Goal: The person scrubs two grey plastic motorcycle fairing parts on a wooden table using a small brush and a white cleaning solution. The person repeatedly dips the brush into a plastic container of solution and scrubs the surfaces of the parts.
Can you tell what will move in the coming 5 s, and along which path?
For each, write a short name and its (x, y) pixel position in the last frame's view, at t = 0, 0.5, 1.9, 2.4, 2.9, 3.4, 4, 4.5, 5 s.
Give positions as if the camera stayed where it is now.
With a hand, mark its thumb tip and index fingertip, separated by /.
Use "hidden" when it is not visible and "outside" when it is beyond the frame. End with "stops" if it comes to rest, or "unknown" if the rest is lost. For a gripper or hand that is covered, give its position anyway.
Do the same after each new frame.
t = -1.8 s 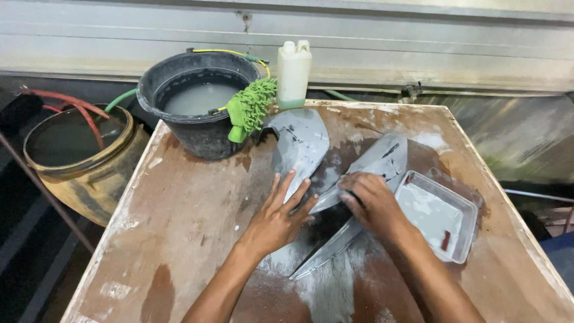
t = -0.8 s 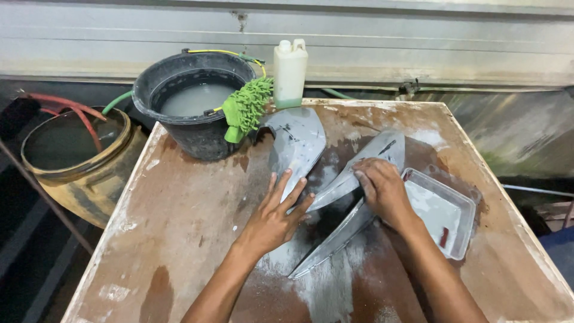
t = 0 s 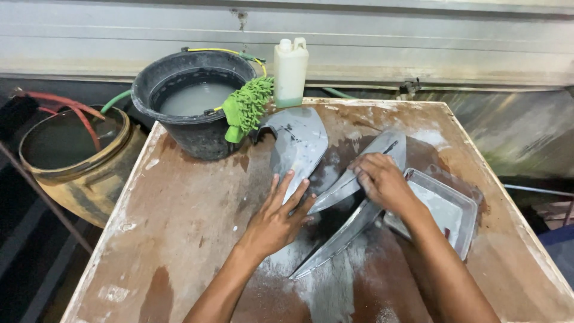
grey plastic motorcycle fairing: (346, 179) (346, 179) (354, 173) (353, 173) (354, 170) (341, 184) (353, 172) stops
small scrubbing pad (sandpaper): (355, 168) (353, 167) (325, 191) (320, 193) (333, 186) (346, 175) (329, 190) (323, 193) (333, 186)
left hand: (310, 214)/(316, 197) (311, 215)/(315, 197) (311, 215)/(308, 190) (307, 213)/(300, 184) (310, 214)/(302, 185) (310, 214)/(302, 184) (310, 214)/(301, 186) (310, 213)/(302, 186) (308, 211)/(307, 196)
right hand: (357, 170)/(356, 173) (350, 192)/(351, 171) (319, 235)/(321, 194) (316, 232)/(316, 198) (334, 199)/(330, 194) (350, 182)/(344, 177) (331, 204)/(325, 199) (323, 211)/(315, 201) (336, 201)/(329, 193)

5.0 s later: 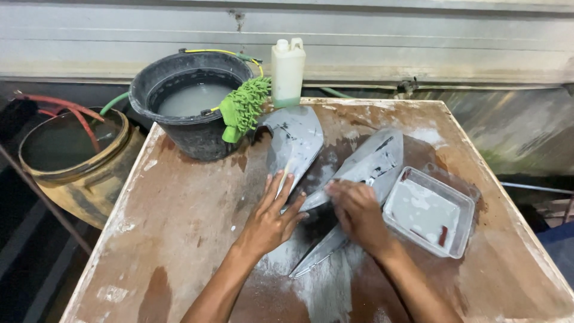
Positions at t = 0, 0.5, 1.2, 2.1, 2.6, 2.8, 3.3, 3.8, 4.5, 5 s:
small scrubbing pad (sandpaper): (330, 187) (352, 174) (325, 195) (350, 182) (326, 195) (346, 184) (344, 186) (338, 194) (342, 185) (343, 184)
right hand: (333, 201)/(327, 194) (353, 186)/(346, 177) (328, 212)/(321, 200) (347, 194)/(345, 180) (325, 211)/(319, 202) (344, 193)/(340, 183) (341, 195)/(338, 186) (338, 207)/(332, 196) (342, 198)/(336, 186) (340, 194)/(335, 185)

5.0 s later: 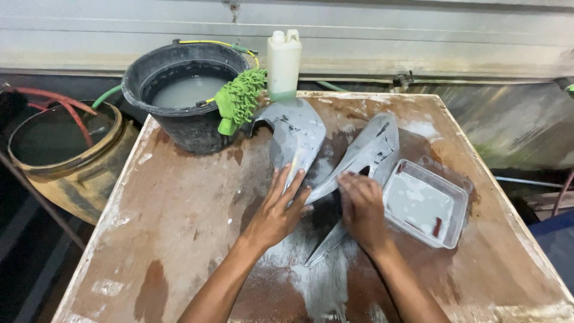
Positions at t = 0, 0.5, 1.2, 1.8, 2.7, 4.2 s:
small scrubbing pad (sandpaper): (342, 178) (329, 188) (325, 190) (340, 181) (336, 183) (345, 177)
right hand: (339, 188)/(334, 179) (329, 203)/(323, 190) (327, 206)/(318, 194) (340, 194)/(334, 180) (334, 196)/(330, 185) (345, 190)/(337, 176)

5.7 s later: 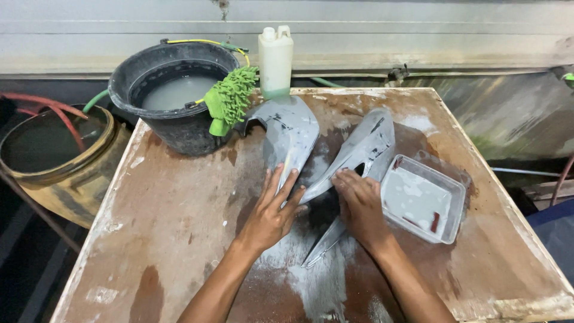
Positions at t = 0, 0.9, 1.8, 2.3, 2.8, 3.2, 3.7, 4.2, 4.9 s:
small scrubbing pad (sandpaper): (337, 176) (332, 179) (325, 185) (336, 176) (322, 186) (323, 186) (342, 171) (329, 180) (333, 178)
right hand: (336, 190)/(329, 178) (332, 193)/(325, 182) (328, 204)/(317, 190) (336, 195)/(327, 182) (324, 207)/(314, 193) (327, 208)/(316, 195) (343, 189)/(335, 173) (332, 201)/(321, 184) (337, 196)/(326, 181)

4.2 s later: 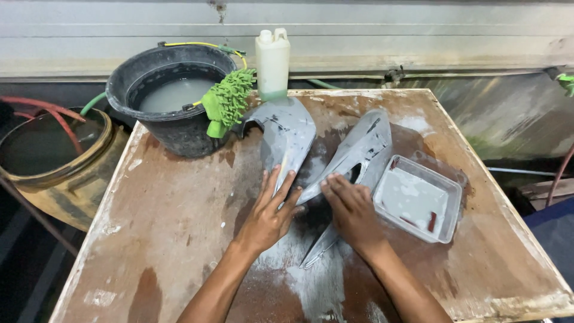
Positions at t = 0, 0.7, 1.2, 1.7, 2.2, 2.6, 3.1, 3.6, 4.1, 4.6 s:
small scrubbing pad (sandpaper): (327, 180) (332, 179) (318, 188) (342, 170) (326, 183) (312, 191) (331, 181) (334, 177) (330, 176) (319, 184)
right hand: (330, 201)/(319, 184) (336, 196)/(324, 181) (326, 211)/(311, 196) (347, 188)/(336, 170) (329, 205)/(319, 187) (319, 214)/(306, 198) (335, 196)/(324, 182) (337, 195)/(325, 179) (335, 190)/(323, 180) (325, 199)/(314, 192)

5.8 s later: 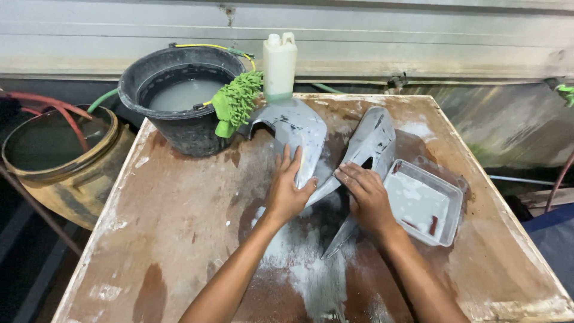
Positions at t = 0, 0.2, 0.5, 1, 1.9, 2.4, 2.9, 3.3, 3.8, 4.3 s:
small scrubbing pad (sandpaper): (341, 170) (337, 174) (339, 179) (333, 183) (341, 179) (320, 203) (340, 178) (331, 190) (326, 192) (327, 191)
left hand: (316, 183)/(301, 148) (313, 187)/(298, 151) (313, 193)/(298, 155) (316, 184)/(314, 153) (317, 182)/(310, 148) (315, 183)/(309, 150) (315, 183)/(308, 151) (316, 193)/(309, 154) (313, 193)/(308, 154) (311, 195)/(306, 154)
right hand: (348, 183)/(333, 171) (344, 190)/(331, 176) (347, 195)/(333, 181) (343, 193)/(329, 189) (348, 195)/(335, 182) (330, 222)/(314, 209) (347, 198)/(337, 181) (339, 210)/(327, 194) (332, 212)/(323, 196) (334, 208)/(322, 195)

